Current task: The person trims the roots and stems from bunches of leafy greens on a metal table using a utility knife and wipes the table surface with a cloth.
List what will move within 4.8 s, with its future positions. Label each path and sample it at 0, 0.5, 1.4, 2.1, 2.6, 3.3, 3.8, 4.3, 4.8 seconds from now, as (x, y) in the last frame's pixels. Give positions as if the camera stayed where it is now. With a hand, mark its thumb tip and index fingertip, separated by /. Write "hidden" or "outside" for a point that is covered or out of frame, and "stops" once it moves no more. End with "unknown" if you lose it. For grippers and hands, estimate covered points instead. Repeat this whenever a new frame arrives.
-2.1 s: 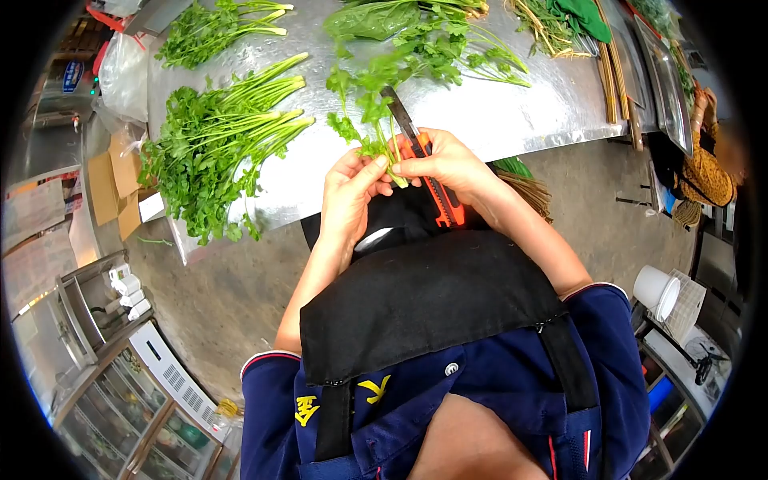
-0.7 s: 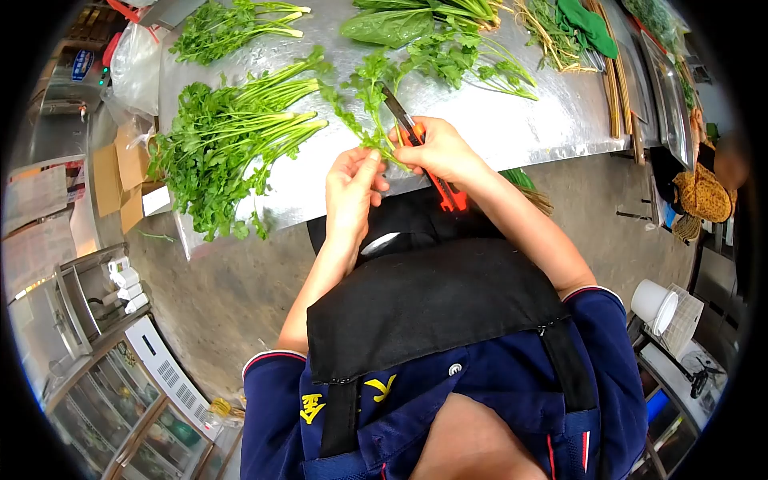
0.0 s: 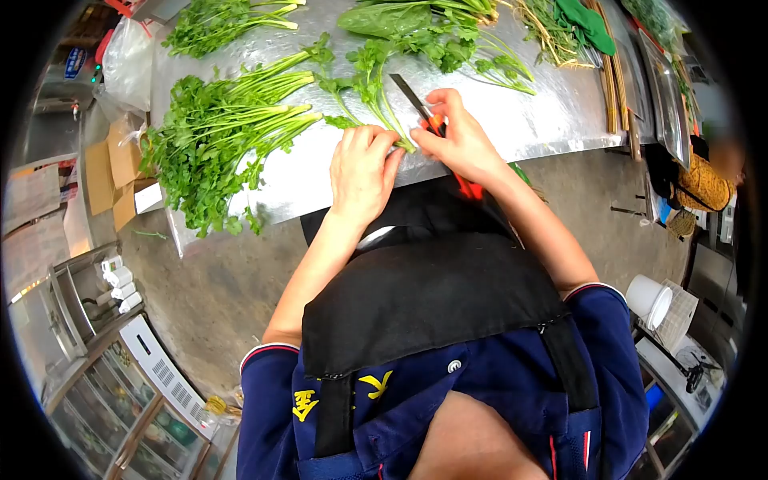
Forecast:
orange and black utility knife: (436, 132) (451, 167) (442, 165) (492, 158) (482, 135) (481, 136) (486, 137) (433, 146) (436, 155)
leafy cilantro sprig: (362, 94) (370, 89) (368, 93) (362, 80) (118, 12) outside hidden hidden hidden
long-stemmed cilantro sprig: hidden hidden hidden hidden hidden hidden (357, 80) (355, 85) (340, 110)
left hand: (399, 154)/(395, 140) (398, 151)/(395, 138) (398, 151)/(392, 142) (396, 142)/(409, 127) outside (244, 25)/(242, 20) (403, 158)/(425, 134) (387, 139)/(393, 140) (389, 154)/(390, 154)
right hand: (419, 130)/(430, 105) (454, 180)/(441, 153) (447, 177)/(434, 155) (485, 161)/(476, 145) (481, 113)/(464, 107) (478, 113)/(462, 109) (460, 132)/(460, 131) (414, 157)/(410, 138) (408, 155)/(409, 156)

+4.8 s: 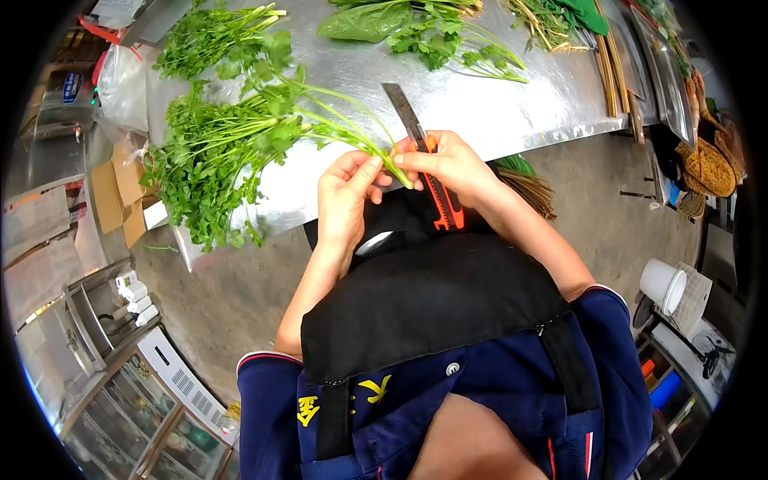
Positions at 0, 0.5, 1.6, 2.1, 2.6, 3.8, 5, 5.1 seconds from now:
orange and black utility knife: (425, 156) (417, 161) (426, 149) (407, 152) (425, 163) (418, 157) (419, 146) (418, 146)
long-stemmed cilantro sprig: (324, 120) (347, 114) (341, 120) (347, 117) (338, 116) (337, 111) (330, 114) (329, 120)
left hand: (377, 159)/(379, 159) (375, 161)/(377, 162) (383, 167)/(387, 159) (384, 172)/(393, 166) (382, 162)/(386, 154) (377, 159)/(377, 162) (375, 154)/(376, 150) (374, 154)/(376, 152)
right hand: (395, 159)/(397, 159) (390, 175)/(395, 170) (400, 155)/(401, 146) (398, 166)/(403, 156) (396, 173)/(397, 167) (390, 163)/(394, 164) (388, 157)/(391, 144) (389, 156)/(391, 144)

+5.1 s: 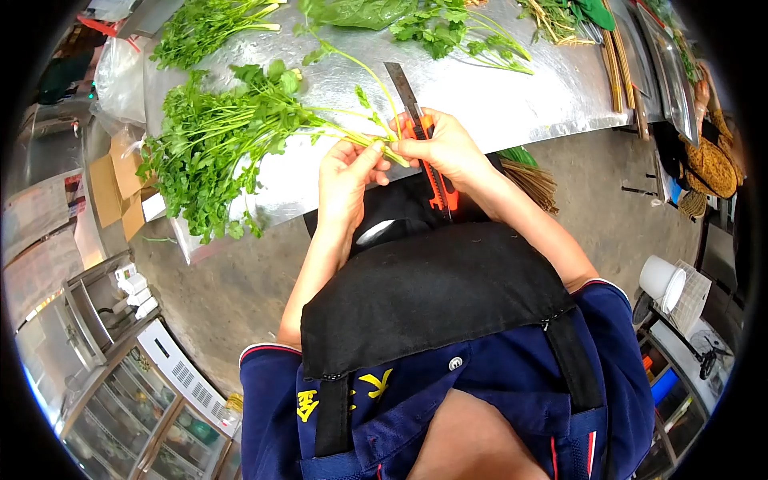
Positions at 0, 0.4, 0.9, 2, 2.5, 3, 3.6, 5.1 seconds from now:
orange and black utility knife: (422, 136) (423, 134) (420, 136) (424, 143) (419, 133) (412, 121) (421, 122) (442, 161)
long-stemmed cilantro sprig: (330, 108) (330, 105) (332, 99) (345, 94) (342, 93) (334, 90) (337, 90) (339, 95)
left hand: (377, 143)/(379, 141) (377, 140)/(380, 144) (374, 147)/(378, 143) (372, 140)/(373, 140) (378, 138)/(374, 137) (388, 149)/(386, 134) (396, 146)/(389, 126) (401, 147)/(390, 137)
right hand: (393, 145)/(394, 133) (393, 144)/(396, 131) (390, 149)/(398, 136) (393, 141)/(395, 134) (393, 144)/(396, 132) (401, 135)/(405, 116) (410, 131)/(414, 115) (454, 176)/(442, 151)

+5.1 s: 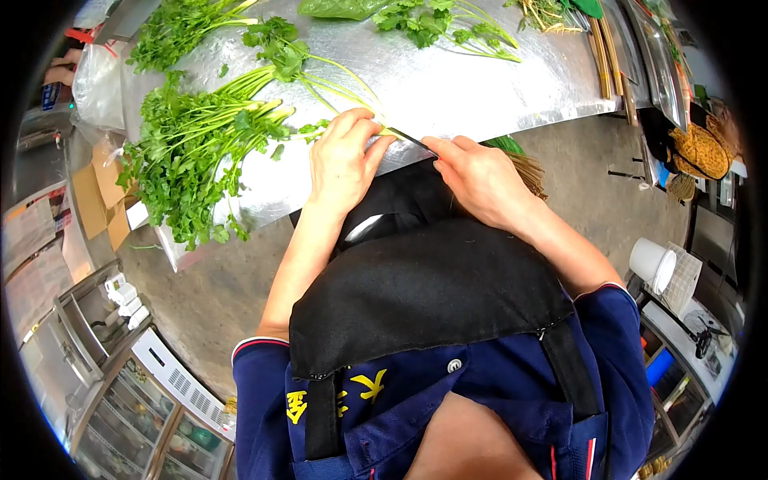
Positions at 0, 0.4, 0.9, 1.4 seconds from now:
orange and black utility knife: (432, 152) (427, 148) (469, 165) (414, 113)
left hand: (389, 140)/(376, 130) (389, 140)/(378, 132) (386, 142)/(375, 129) (340, 161)/(335, 152)
right hand: (444, 168)/(431, 143) (446, 166)/(429, 138) (472, 180)/(474, 157) (412, 121)/(415, 109)

